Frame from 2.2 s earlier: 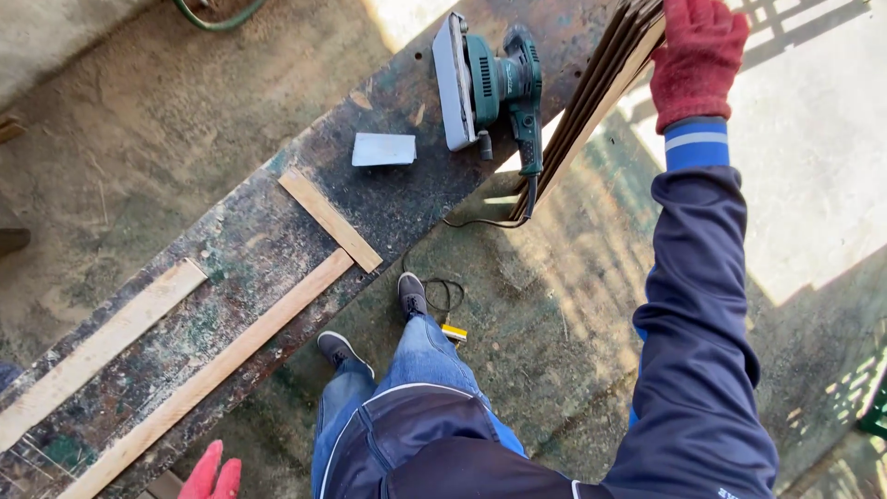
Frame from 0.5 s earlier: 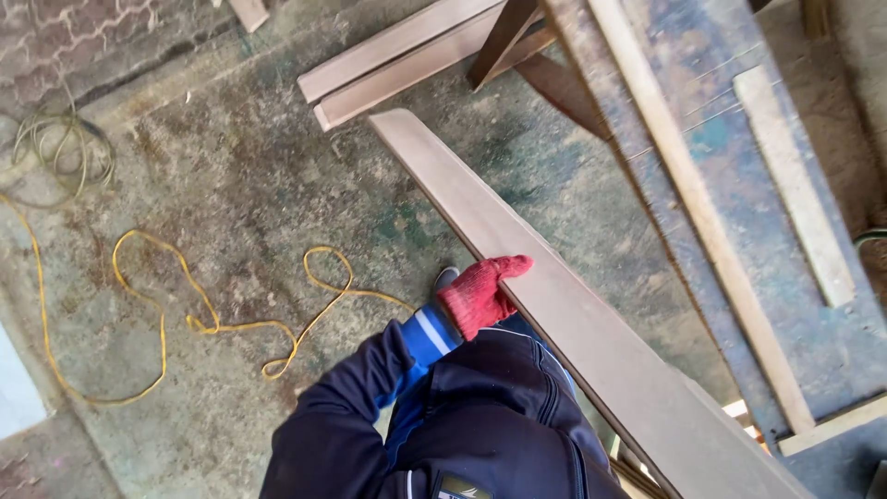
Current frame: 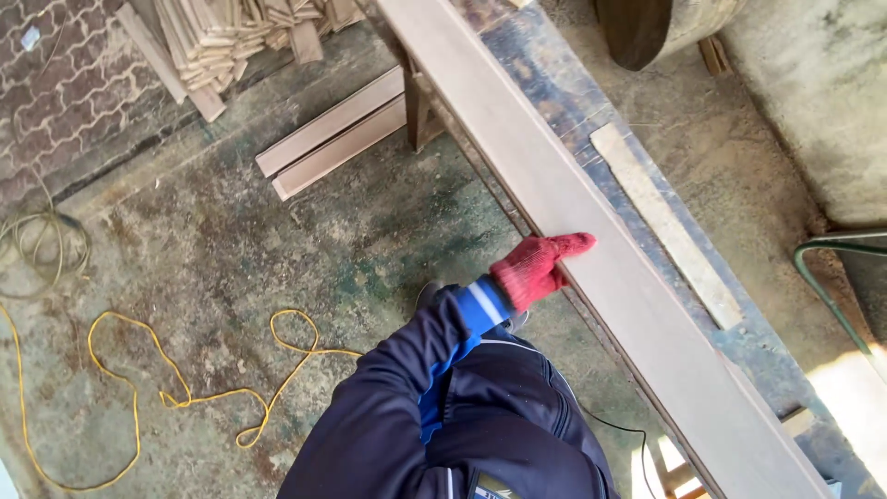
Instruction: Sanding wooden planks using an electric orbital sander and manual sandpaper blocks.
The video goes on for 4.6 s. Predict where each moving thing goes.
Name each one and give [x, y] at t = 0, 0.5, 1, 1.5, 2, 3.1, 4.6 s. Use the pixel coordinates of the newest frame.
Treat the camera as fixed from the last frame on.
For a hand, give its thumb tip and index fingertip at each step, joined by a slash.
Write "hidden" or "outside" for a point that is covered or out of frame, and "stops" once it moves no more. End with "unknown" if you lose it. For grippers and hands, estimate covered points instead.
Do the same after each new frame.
long pale wooden plank: [589, 252] [642, 240] [635, 203] [622, 193] [617, 210] [543, 110] [543, 110]
left hand: [582, 243]/[575, 234] [593, 227]/[585, 247] [566, 245]/[563, 213] [552, 212]/[568, 168] [560, 193]/[575, 147] [606, 223]/[589, 198] outside

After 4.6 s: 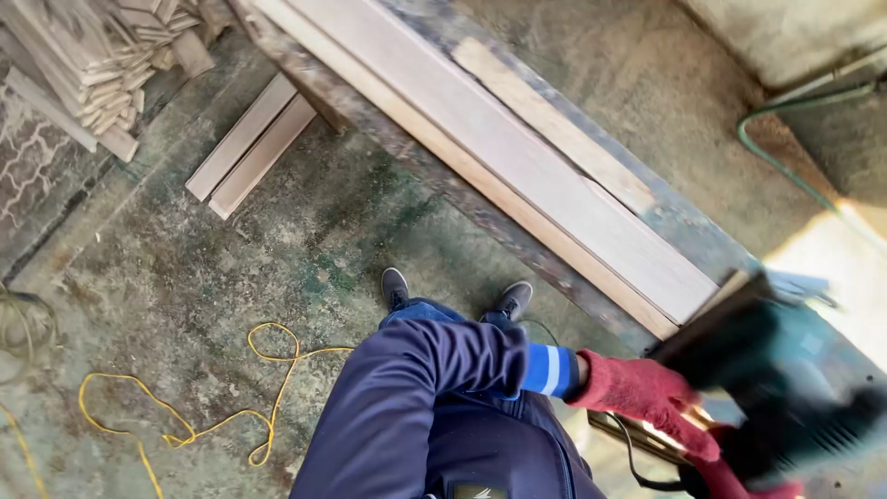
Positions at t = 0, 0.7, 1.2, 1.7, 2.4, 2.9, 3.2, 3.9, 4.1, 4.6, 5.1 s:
green electric orbital sander: [776, 381] [422, 118] [398, 48] [374, 33] outside [369, 32] outside [338, 10] outside [363, 12] [434, 78]
left hand: [696, 450]/[685, 410] [460, 141]/[483, 149] [432, 5]/[466, 66] outside/[432, 49] outside/[395, 9] outside/[431, 55] outside/[370, 6] outside/[404, 32] outside/[391, 15] outside/[426, 38] [451, 85]/[479, 96]

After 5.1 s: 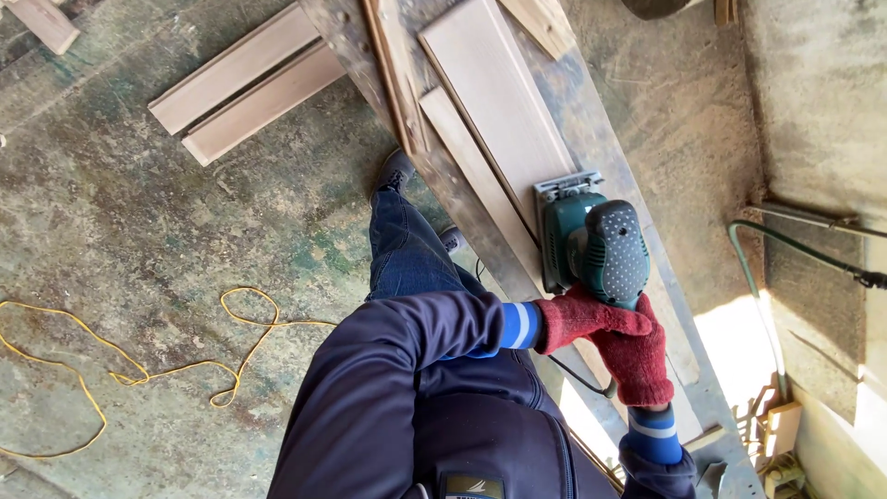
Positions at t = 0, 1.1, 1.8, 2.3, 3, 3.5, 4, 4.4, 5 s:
green electric orbital sander: [593, 244] [572, 158] [571, 129] [644, 297] [650, 366] [605, 225] [552, 57] [552, 103] [648, 327]
left hand: [637, 325]/[639, 308] [597, 247]/[590, 225] [611, 225]/[591, 215] [659, 385]/[643, 355] [670, 450]/[642, 410] [624, 307]/[612, 279] [575, 150]/[571, 136] [563, 202]/[565, 193] [656, 405]/[644, 382]
right hand: [580, 305]/[614, 293] [553, 220]/[577, 218] [541, 222]/[567, 207] [605, 347]/[624, 345] [618, 398]/[633, 404] [572, 281]/[591, 281] [557, 146]/[554, 138] [558, 198]/[557, 185] [618, 386]/[629, 373]

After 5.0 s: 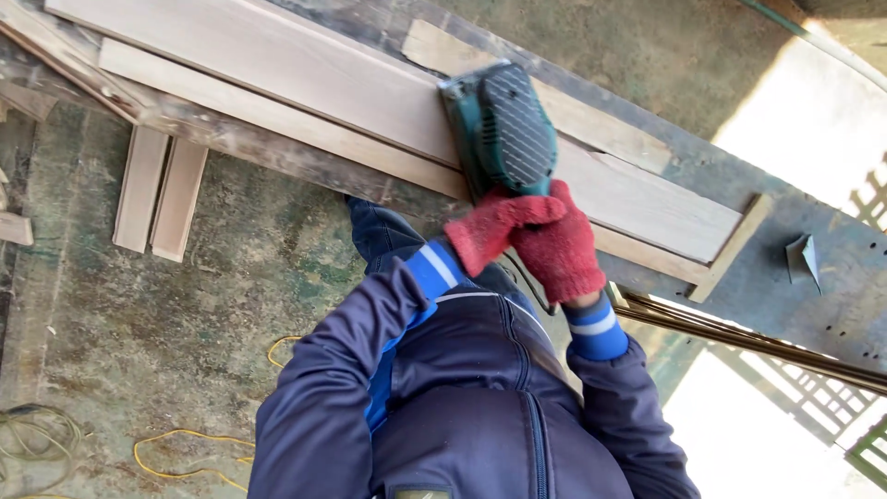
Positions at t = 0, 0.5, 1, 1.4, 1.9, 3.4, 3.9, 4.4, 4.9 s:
green electric orbital sander: [499, 132] [648, 212] [579, 186] [465, 136] [454, 144] [658, 213] [567, 175] [615, 166] [684, 166]
left hand: [560, 207]/[557, 190] [703, 291]/[680, 262] [639, 252]/[613, 245] [505, 214]/[507, 201] [505, 205]/[502, 200] [686, 284]/[679, 277] [651, 248]/[652, 254] [696, 204]/[672, 187] [801, 200]/[753, 193]
right hand: [518, 218]/[537, 194] [631, 274]/[656, 267] [571, 254]/[591, 245] [489, 228]/[515, 212] [505, 229]/[537, 215] [593, 275]/[624, 266] [588, 242]/[601, 222] [677, 217]/[673, 192] [721, 241]/[734, 191]

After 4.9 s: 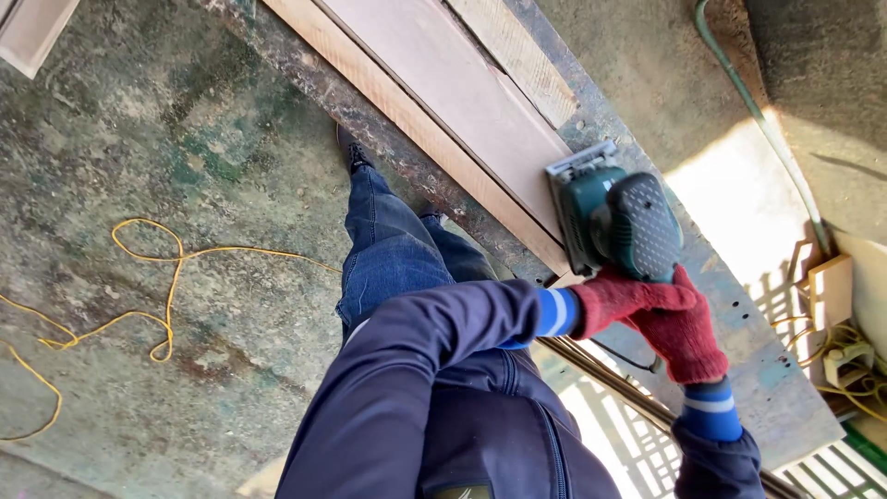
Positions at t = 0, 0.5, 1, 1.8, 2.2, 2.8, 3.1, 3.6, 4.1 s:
green electric orbital sander: [618, 219] [559, 182] [441, 108] [611, 236] [559, 202] [416, 49] [454, 66] [621, 200] [571, 199]
left hand: [696, 291]/[659, 272] [646, 246]/[622, 223] [533, 171]/[539, 151] [703, 296]/[660, 265] [657, 250]/[618, 235] [500, 99]/[503, 84] [533, 132]/[546, 105] [687, 280]/[683, 255] [629, 269]/[630, 240]
right hand: [615, 302]/[646, 263] [579, 259]/[608, 233] [501, 186]/[516, 148] [631, 311]/[660, 283] [590, 270]/[619, 248] [458, 159]/[480, 103] [493, 178]/[513, 107] [640, 296]/[661, 248] [581, 273]/[613, 254]

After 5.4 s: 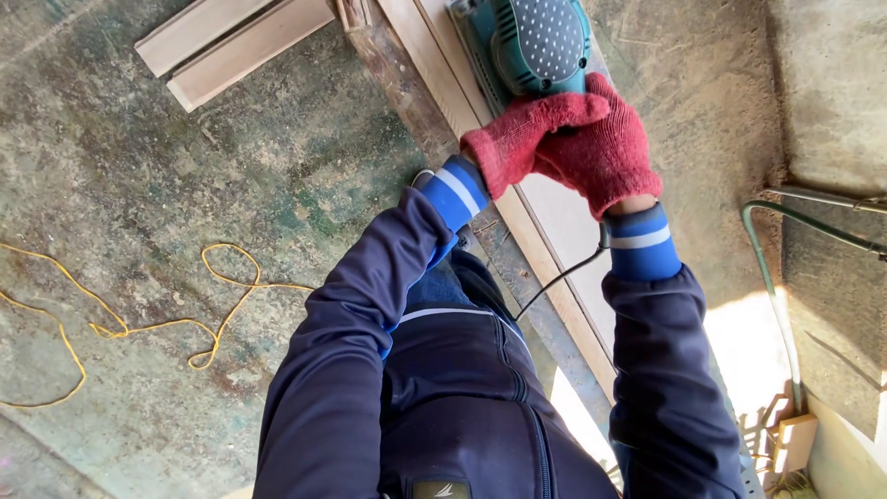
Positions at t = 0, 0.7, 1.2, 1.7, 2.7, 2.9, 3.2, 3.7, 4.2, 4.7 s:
green electric orbital sander: [527, 44] [602, 230] [557, 130] outside [533, 31] outside outside [554, 157] [619, 290] [614, 267]
left hand: [595, 118]/[603, 113] [667, 301]/[637, 281] [635, 199]/[600, 192] [572, 46]/[560, 55] [608, 113]/[583, 113] [575, 49]/[560, 49] [566, 90]/[555, 79] [604, 244]/[594, 226] [662, 377]/[635, 347] [665, 355]/[636, 328]
right hand: [542, 128]/[565, 111] [596, 295]/[627, 278] [559, 206]/[593, 182] [523, 62]/[540, 46] [533, 110]/[565, 95] [533, 38]/[540, 35] [519, 70]/[534, 65] [561, 228]/[580, 213] [604, 356]/[630, 339] [602, 325]/[624, 321]

